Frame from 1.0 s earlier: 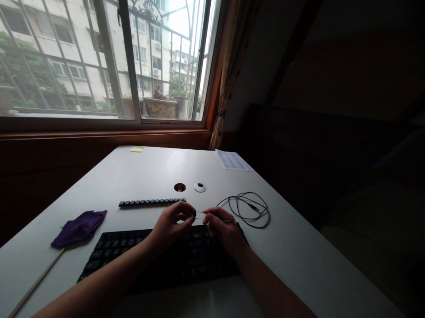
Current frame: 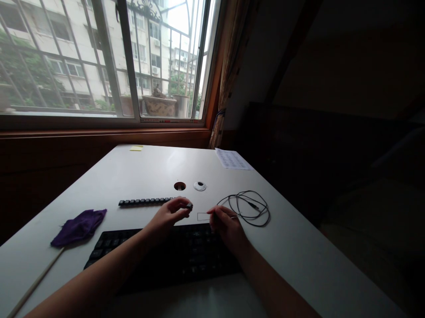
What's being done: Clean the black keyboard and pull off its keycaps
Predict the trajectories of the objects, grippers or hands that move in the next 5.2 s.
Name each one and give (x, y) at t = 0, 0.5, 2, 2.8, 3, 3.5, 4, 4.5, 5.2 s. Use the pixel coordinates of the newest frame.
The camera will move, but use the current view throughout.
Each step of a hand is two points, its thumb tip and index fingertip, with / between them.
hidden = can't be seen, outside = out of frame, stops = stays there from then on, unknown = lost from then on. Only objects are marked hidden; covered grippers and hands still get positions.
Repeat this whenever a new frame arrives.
wire keycap puller with black handle: (214, 216) (215, 215) (222, 212) hidden hidden hidden hidden (215, 188) (225, 208)
black keycap: (190, 208) (192, 209) (206, 208) (192, 199) (190, 199) stops
left hand: (191, 211)/(191, 207) (195, 215)/(193, 209) (194, 232)/(199, 228) (197, 237)/(197, 230) stops
right hand: (217, 209)/(209, 216) (218, 208)/(209, 214) (211, 210)/(210, 208) (194, 200)/(193, 198) (193, 199)/(192, 197) (192, 202)/(190, 198) (190, 202)/(188, 198) (210, 184)/(207, 193) (219, 202)/(218, 214)

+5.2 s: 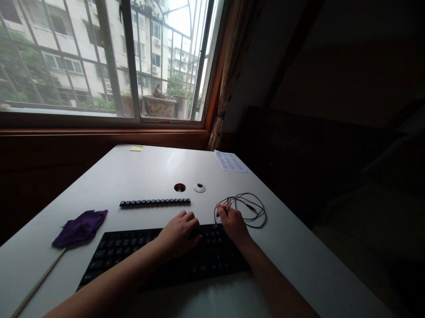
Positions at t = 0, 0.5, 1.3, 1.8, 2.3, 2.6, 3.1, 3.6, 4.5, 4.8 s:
wire keycap puller with black handle: (225, 210) (222, 213) (222, 214) (221, 214) (228, 209) (226, 210) (219, 216) stops
black keycap: hidden (216, 227) (216, 227) (216, 227) (216, 220) (214, 221) (202, 225) (198, 223) (201, 224) (201, 226)
left hand: (198, 237)/(198, 231) (198, 237)/(199, 231) (198, 237)/(198, 231) (198, 237)/(199, 231) (198, 235)/(198, 231) (199, 235)/(199, 230) (200, 233)/(202, 225) (194, 227)/(199, 223) (200, 230)/(201, 224) (201, 230)/(203, 225)
right hand: (219, 205)/(218, 216) (217, 209)/(220, 218) (216, 213)/(223, 225) (217, 212)/(222, 225) (224, 207)/(227, 222) (221, 209)/(226, 224) (211, 214)/(219, 229) (212, 214)/(215, 232) (216, 213)/(216, 232) (216, 213)/(217, 233)

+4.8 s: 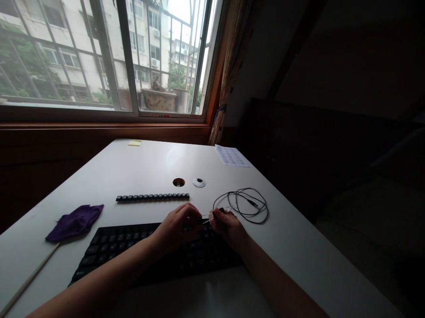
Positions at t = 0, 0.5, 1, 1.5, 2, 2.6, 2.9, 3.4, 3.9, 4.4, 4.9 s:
wire keycap puller with black handle: (217, 213) (219, 210) (224, 210) (227, 208) (233, 206) (247, 200) (239, 202) (218, 220) (217, 221) (221, 217) hidden
black keycap: (199, 221) (198, 216) (194, 209) (194, 210) (195, 213) (196, 215) (196, 214) (198, 217) (199, 218) (203, 213) (199, 200)
left hand: (198, 226)/(200, 220) (196, 221)/(199, 214) (195, 214)/(192, 209) (194, 214)/(193, 209) (195, 218)/(195, 213) (195, 220)/(196, 215) (196, 219)/(196, 215) (194, 220)/(195, 217) (196, 222)/(195, 219) (194, 223)/(195, 220) (192, 228)/(195, 228)
right hand: (215, 208)/(216, 228) (217, 205)/(217, 225) (221, 205)/(222, 218) (224, 204)/(222, 214) (231, 201)/(226, 210) (246, 195)/(238, 197) (234, 199)/(227, 200) (205, 222)/(203, 216) (205, 223)/(202, 217) (209, 217)/(206, 211) (203, 204)/(201, 200)

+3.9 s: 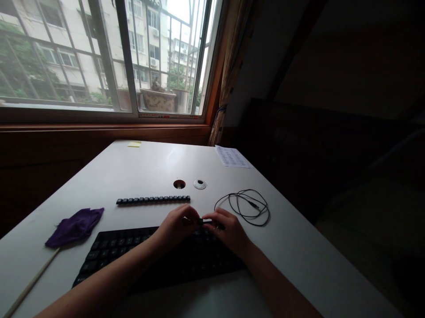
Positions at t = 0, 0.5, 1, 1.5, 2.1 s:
black keycap: (201, 221) (205, 216) (200, 202) (195, 197) (193, 197)
left hand: (197, 225)/(196, 222) (196, 226)/(197, 223) (194, 232)/(197, 232) stops
right hand: (206, 227)/(203, 220) (211, 220)/(207, 214) (204, 207)/(202, 202) (198, 200)/(196, 196) (195, 200)/(193, 195)

